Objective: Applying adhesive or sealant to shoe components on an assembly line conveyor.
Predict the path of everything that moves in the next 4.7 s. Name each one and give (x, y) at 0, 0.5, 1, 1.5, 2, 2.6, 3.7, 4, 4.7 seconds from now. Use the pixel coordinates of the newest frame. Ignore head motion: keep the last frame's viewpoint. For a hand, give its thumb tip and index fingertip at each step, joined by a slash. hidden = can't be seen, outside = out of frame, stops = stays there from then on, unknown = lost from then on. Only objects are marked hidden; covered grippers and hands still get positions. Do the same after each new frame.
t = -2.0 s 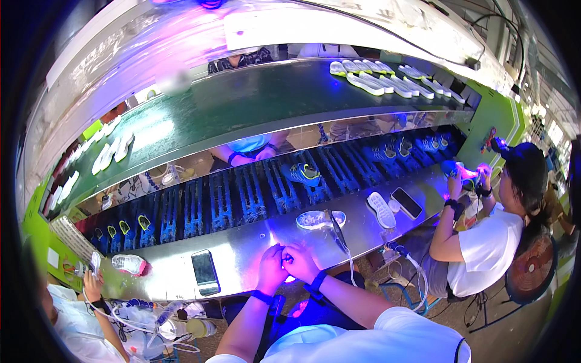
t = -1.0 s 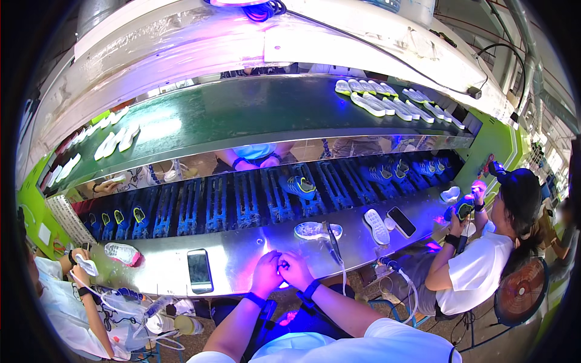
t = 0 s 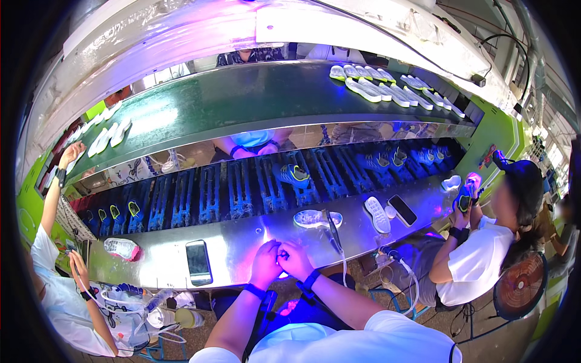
right hand: (281, 258)/(283, 253) (282, 258)/(284, 253) (282, 258)/(283, 254) (283, 257)/(284, 253) (282, 257)/(284, 253) (283, 257)/(285, 253) (291, 249)/(293, 245) (346, 236)/(353, 224) (340, 239)/(343, 228)

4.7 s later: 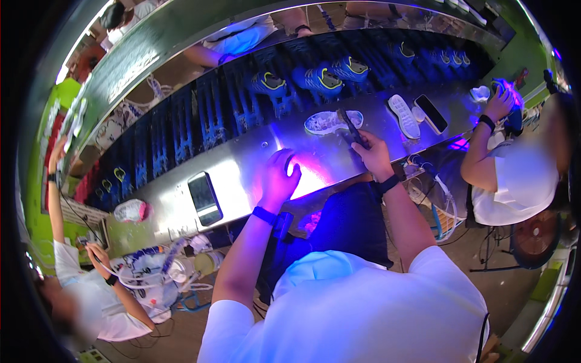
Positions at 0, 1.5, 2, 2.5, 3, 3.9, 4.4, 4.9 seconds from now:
black adhesive brush with hose: (353, 131) (364, 127) (355, 137) (325, 164) (326, 169) (330, 178) (343, 178) (344, 192)
blue shoe upper with yellow trim: (267, 84) (281, 111) (279, 164) (276, 203) (287, 202) (288, 190) (295, 177) (281, 188)
left hand: (298, 166)/(294, 153) (277, 143)/(272, 110) (288, 174)/(270, 156) (283, 202)/(283, 180) (292, 208)/(303, 197) (287, 201)/(299, 189) (283, 196)/(297, 173) (284, 203)/(289, 171)
right hand: (355, 144)/(357, 130) (360, 145)/(361, 135) (358, 149)/(356, 139) (345, 173)/(338, 154) (341, 179)/(336, 160) (346, 190)/(338, 175) (357, 190)/(350, 179) (358, 203)/(350, 189)

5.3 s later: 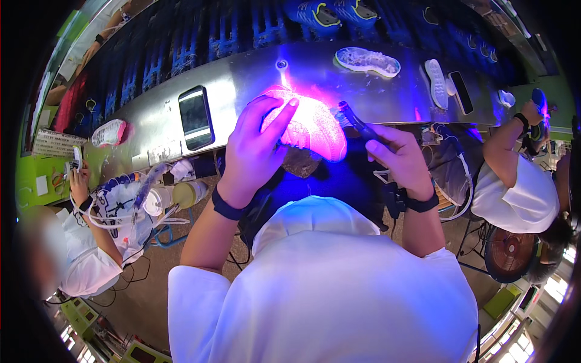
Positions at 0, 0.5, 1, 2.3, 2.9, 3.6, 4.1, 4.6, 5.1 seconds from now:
black adhesive brush with hose: (360, 126) (369, 131) (375, 125) (357, 101) (354, 113) (369, 136) (378, 138) (368, 127) (368, 108)
blue shoe upper with yellow trim: (307, 123) (312, 119) (305, 119) (309, 129) (308, 138) (320, 117) (314, 113) (288, 122) (306, 121)
left hand: (282, 141)/(301, 103) (285, 140)/(299, 95) (290, 145)/(291, 100) (317, 160)/(307, 121) (312, 146)/(310, 134) (317, 123)/(309, 105) (316, 114)/(307, 96) (282, 106)/(294, 109) (279, 107)/(306, 112)
right hand: (368, 146)/(361, 126) (377, 151)/(370, 132) (384, 146)/(384, 122) (366, 119)/(361, 97) (363, 130)/(361, 110) (381, 151)/(375, 129) (386, 150)/(380, 127) (381, 144)/(376, 123) (388, 124)/(380, 99)

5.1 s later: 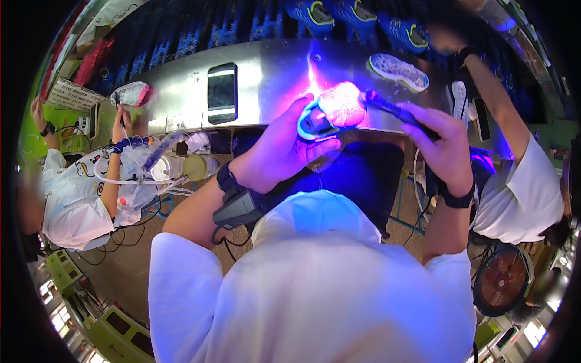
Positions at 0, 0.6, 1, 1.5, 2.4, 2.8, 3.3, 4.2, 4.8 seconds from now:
black adhesive brush with hose: (392, 110) (392, 116) (388, 137) (377, 122) (411, 108) (413, 100) (420, 104) (412, 104) (391, 105)
blue shoe upper with yellow trim: (333, 110) (340, 115) (317, 123) (292, 61) (224, 20) stops
blue shoe upper with yellow trim: (310, 15) (310, 15) (310, 15) (310, 15) (293, 11) outside (266, 9) stops
blue shoe upper with yellow trim: (354, 13) (354, 13) (354, 13) (354, 13) (354, 13) (354, 13) outside (357, 48) (366, 133)
left hand: (308, 94)/(332, 104) (325, 109)/(368, 150) (289, 111)/(336, 132) (284, 50)/(288, 50) (310, 25)/outside (292, 17)/outside (317, 19)/(334, 6) (341, 92)/(326, 57) (335, 138)/(354, 129)
right hand: (409, 128)/(405, 103) (396, 133)/(396, 110) (390, 151)/(387, 125) (384, 141)/(383, 120) (408, 123)/(407, 111) (410, 115)/(411, 103) (416, 117)/(417, 107) (410, 124)/(414, 99) (401, 121)/(399, 95)

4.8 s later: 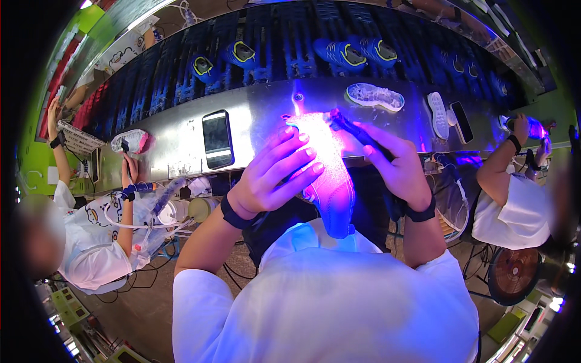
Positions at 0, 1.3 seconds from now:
black adhesive brush with hose: (358, 133) (372, 163)
blue shoe upper with yellow trim: (325, 171) (332, 151)
left hand: (307, 175)/(321, 165) (300, 160)/(324, 140)
right hand: (369, 148)/(364, 122) (381, 183)/(372, 158)

